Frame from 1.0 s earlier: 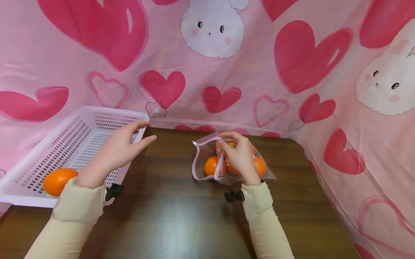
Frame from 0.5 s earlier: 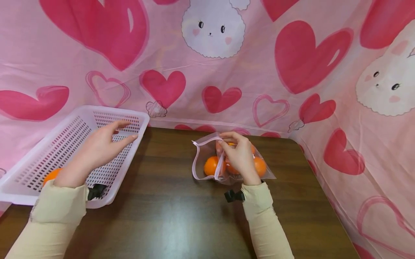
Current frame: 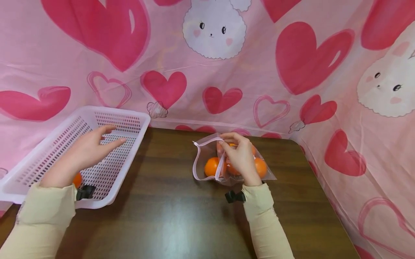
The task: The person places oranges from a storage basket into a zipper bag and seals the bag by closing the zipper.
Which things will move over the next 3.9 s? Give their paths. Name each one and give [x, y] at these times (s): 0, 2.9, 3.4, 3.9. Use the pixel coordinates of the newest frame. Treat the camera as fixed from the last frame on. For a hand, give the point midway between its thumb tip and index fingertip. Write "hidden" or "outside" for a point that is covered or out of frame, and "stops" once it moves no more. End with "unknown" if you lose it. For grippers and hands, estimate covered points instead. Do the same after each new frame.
orange: [77, 181] hidden hidden [93, 149]

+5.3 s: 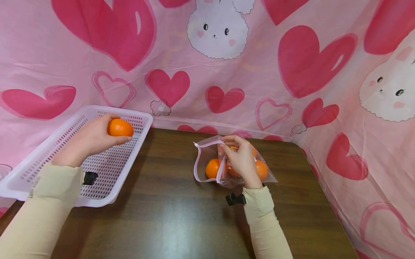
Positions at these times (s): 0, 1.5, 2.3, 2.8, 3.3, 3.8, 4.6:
orange: [121, 129] [157, 136] [173, 151] [186, 160] [195, 161] [203, 157] [209, 150]
left hand: [121, 128] [160, 134] [175, 152] [188, 161] [197, 160] [203, 157] [209, 156]

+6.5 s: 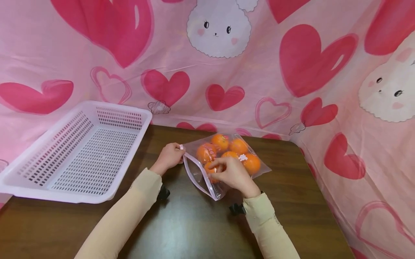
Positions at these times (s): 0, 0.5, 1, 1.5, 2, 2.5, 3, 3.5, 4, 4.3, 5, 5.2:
orange: [206, 153] [203, 158] [202, 164] [204, 164] stops
clear zipper bag of oranges: [225, 160] [220, 162] [215, 159] [213, 157] stops
left hand: [184, 151] [180, 165] [183, 184] [184, 189] [181, 187] [183, 184] [181, 185] stops
right hand: [209, 174] [215, 180] [226, 174] [229, 170] [210, 185] [189, 198] [185, 190] [185, 187] [189, 185] [198, 181] [219, 180] [227, 181]

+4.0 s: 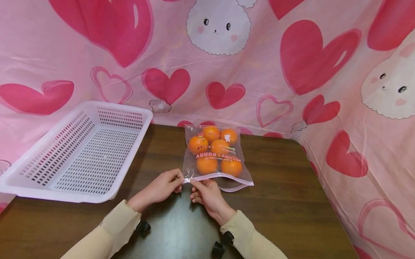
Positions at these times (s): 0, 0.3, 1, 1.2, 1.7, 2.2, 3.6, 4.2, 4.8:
orange: [207, 163] [207, 163] [207, 163] [207, 163] [207, 163] [208, 162] [220, 173] [233, 171] [236, 168]
clear zipper bag of oranges: [215, 155] [214, 155] [214, 154] [214, 154] [212, 153] [212, 153] [216, 161] [225, 164] [224, 162]
left hand: [182, 183] [180, 182] [180, 184] [180, 184] [179, 185] [181, 189] [211, 204] [197, 168] [196, 180]
right hand: [190, 184] [199, 180] [221, 178] [228, 180] [246, 177] [253, 174] [229, 192] [252, 183] [258, 192]

